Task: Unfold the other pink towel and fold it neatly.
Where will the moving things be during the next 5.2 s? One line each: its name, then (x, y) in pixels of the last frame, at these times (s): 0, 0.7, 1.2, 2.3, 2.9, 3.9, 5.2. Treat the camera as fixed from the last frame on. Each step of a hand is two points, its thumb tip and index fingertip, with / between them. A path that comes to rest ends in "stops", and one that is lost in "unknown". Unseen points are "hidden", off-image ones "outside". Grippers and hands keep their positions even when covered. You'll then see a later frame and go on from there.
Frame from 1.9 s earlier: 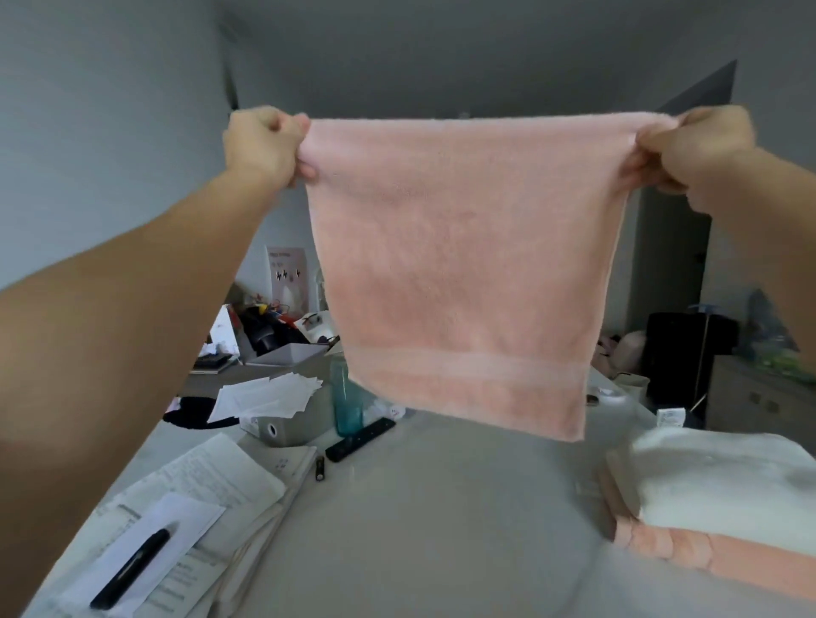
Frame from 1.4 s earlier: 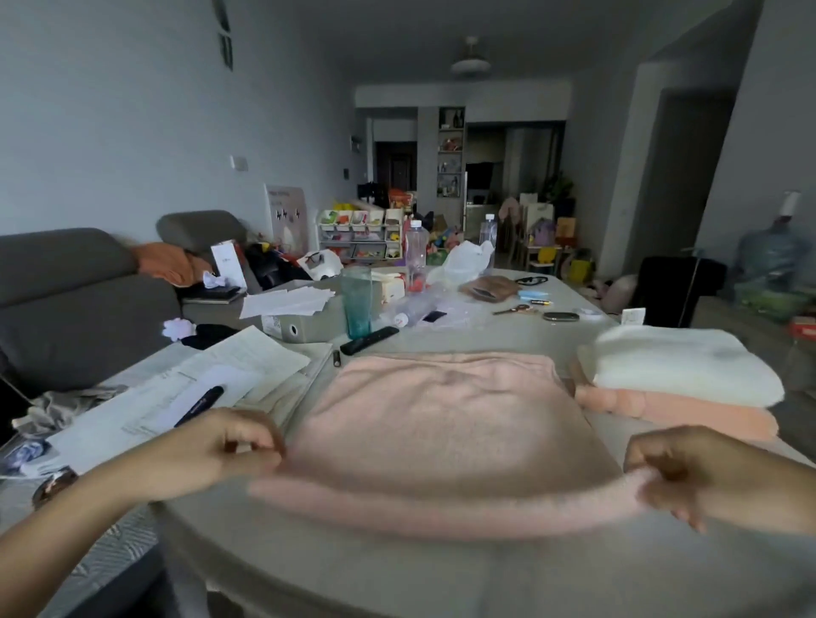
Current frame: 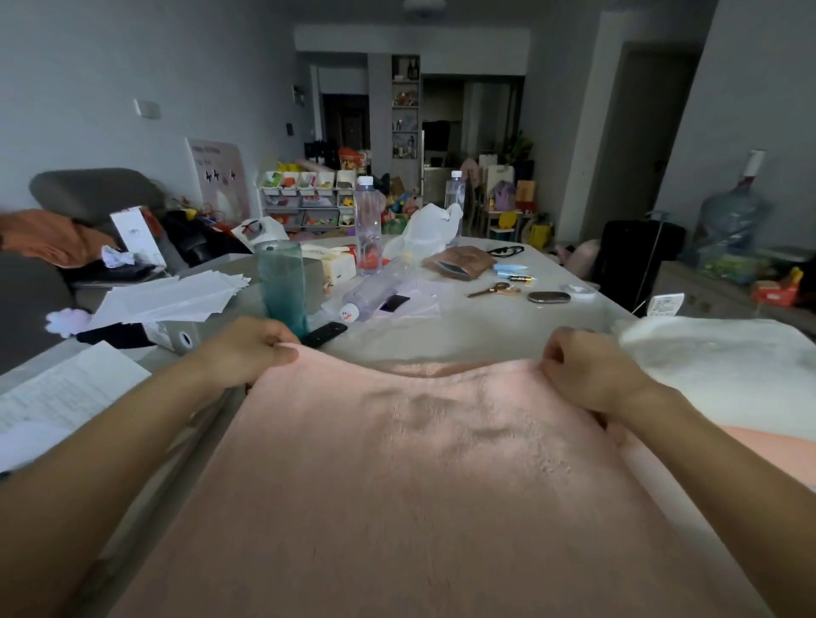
light pink towel with woven band: (414, 497) (420, 476) (424, 498) (421, 520) (423, 585) outside (431, 474)
left hand: (294, 351)/(302, 352) (300, 344)/(309, 344) (402, 419)/(405, 377) (387, 415)/(380, 377) outside/(292, 566) outside (309, 403)/(301, 368)
right hand: (547, 361)/(548, 365) (539, 342)/(541, 343) (388, 406)/(397, 372) (451, 413)/(470, 358) outside/(589, 543) outside (567, 400)/(580, 369)

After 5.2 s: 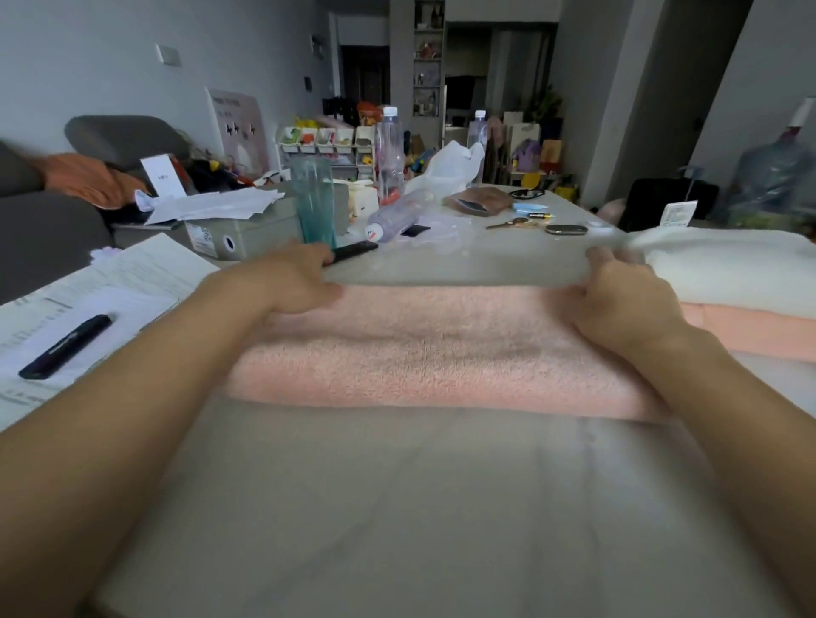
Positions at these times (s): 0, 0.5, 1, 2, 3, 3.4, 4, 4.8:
light pink towel with woven band: (449, 349) (448, 353) (433, 355) (479, 390) outside (475, 393) (475, 405) (474, 420)
left hand: (344, 283)/(335, 260) (403, 337)/(395, 300) (404, 319)/(407, 284) (472, 496)/(445, 523) (345, 604)/(376, 461) (428, 306)/(416, 288) (422, 291)/(418, 294) (477, 341)/(458, 305)
right hand: (575, 285)/(589, 262) (491, 317)/(513, 291) (435, 314)/(456, 266) (549, 351)/(538, 312) unknown

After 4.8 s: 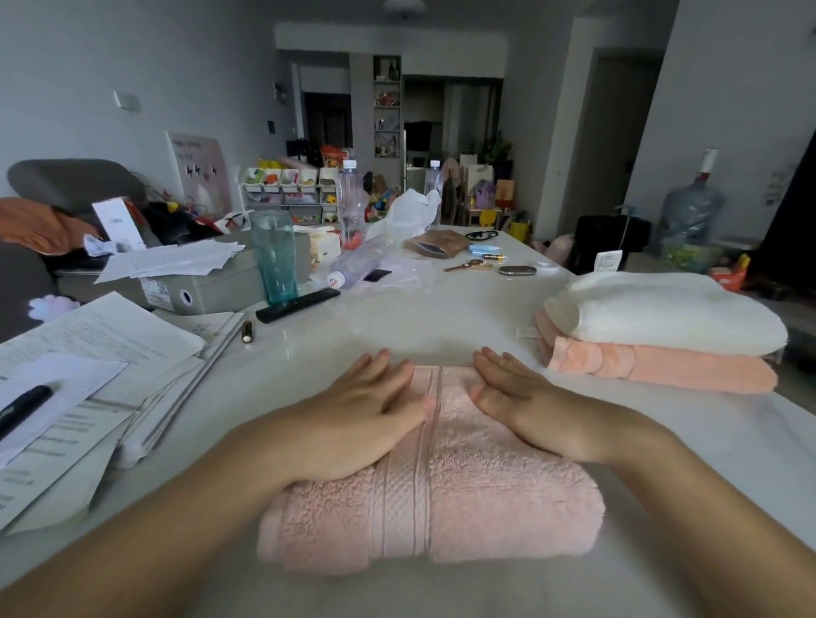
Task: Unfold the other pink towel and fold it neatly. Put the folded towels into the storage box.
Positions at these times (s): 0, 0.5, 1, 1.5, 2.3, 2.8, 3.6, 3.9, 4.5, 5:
light pink towel with woven band: (433, 471) (433, 460) (536, 341) (628, 235) (653, 283) (686, 305) outside (744, 177) (604, 163) (498, 163)
white folded towel: (666, 313) (666, 313) (666, 313) (666, 313) (666, 313) (578, 304) hidden hidden hidden (468, 187)
left hand: (431, 396)/(415, 356) (349, 399)/(303, 463) unknown
right hand: (467, 385)/(468, 351) (545, 377)/(535, 435) unknown

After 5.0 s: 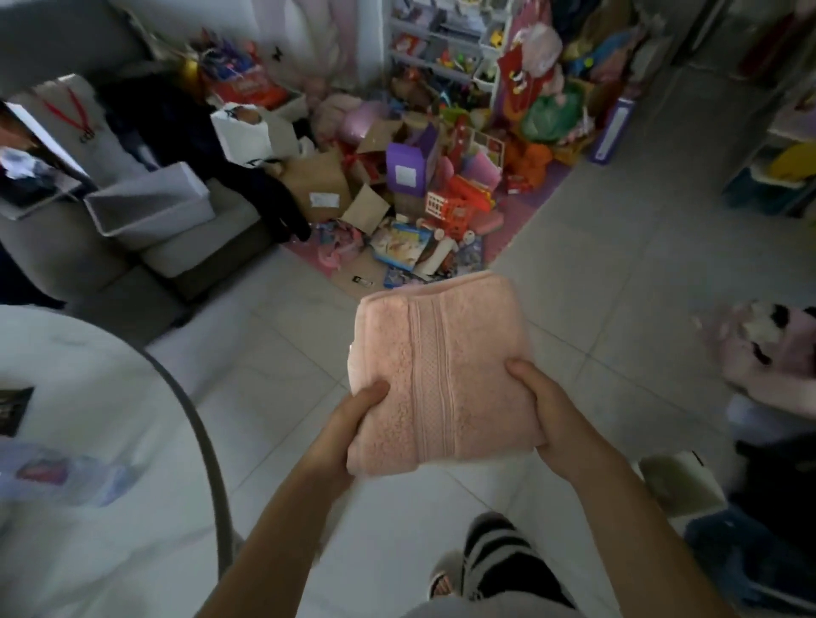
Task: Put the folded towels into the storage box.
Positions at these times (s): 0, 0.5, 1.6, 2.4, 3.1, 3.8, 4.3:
light pink towel with woven band: (442, 375) (220, 205) outside (23, 213) (2, 178) (145, 216) (157, 232)
white folded towel: (352, 367) (161, 253) hidden (30, 279) stops
left hand: (388, 386)/(400, 394) (182, 208)/(195, 236) outside outside outside (111, 214)/(108, 215) (139, 229)/(142, 227)
right hand: (504, 362)/(482, 369) (245, 165)/(244, 187) (3, 150)/(13, 163) (24, 184)/(41, 194) outside (158, 205)/(170, 211) (164, 219)/(170, 220)

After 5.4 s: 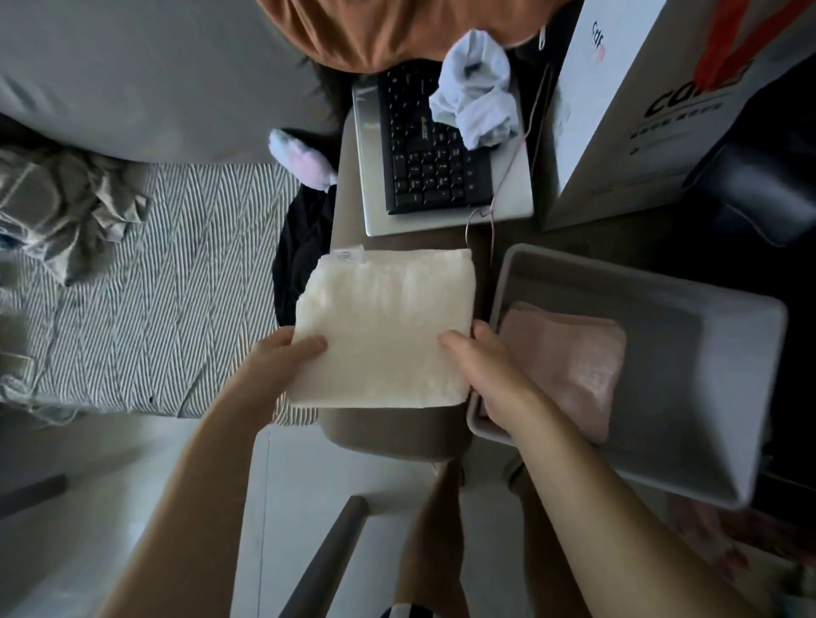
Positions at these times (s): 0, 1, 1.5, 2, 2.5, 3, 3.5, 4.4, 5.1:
light pink towel with woven band: (564, 370) (564, 370) (564, 370) (560, 368) (547, 374) (552, 369) stops
white folded towel: (385, 329) (610, 386) (647, 390) (643, 391) (649, 393) (657, 388) (658, 386) (673, 394) (673, 394)
peach folded towel: (378, 326) (378, 326) (378, 326) (378, 326) (378, 326) (378, 326) (378, 326) (393, 337) (570, 381)
left hand: (324, 343)/(324, 341) (574, 388)/(562, 369) (613, 405)/(616, 399) (596, 429)/(573, 381) (583, 352)/(587, 325) (622, 421)/(615, 392) (605, 422)/(603, 411) (368, 357)/(350, 359) (527, 400)/(541, 350)
right hand: (442, 333)/(443, 323) (725, 409)/(704, 402) (655, 417)/(662, 380) (642, 390)/(634, 374) (589, 429)/(600, 372) (637, 395)/(624, 365) (625, 389)/(627, 352) (454, 338)/(452, 337) (621, 409)/(618, 413)

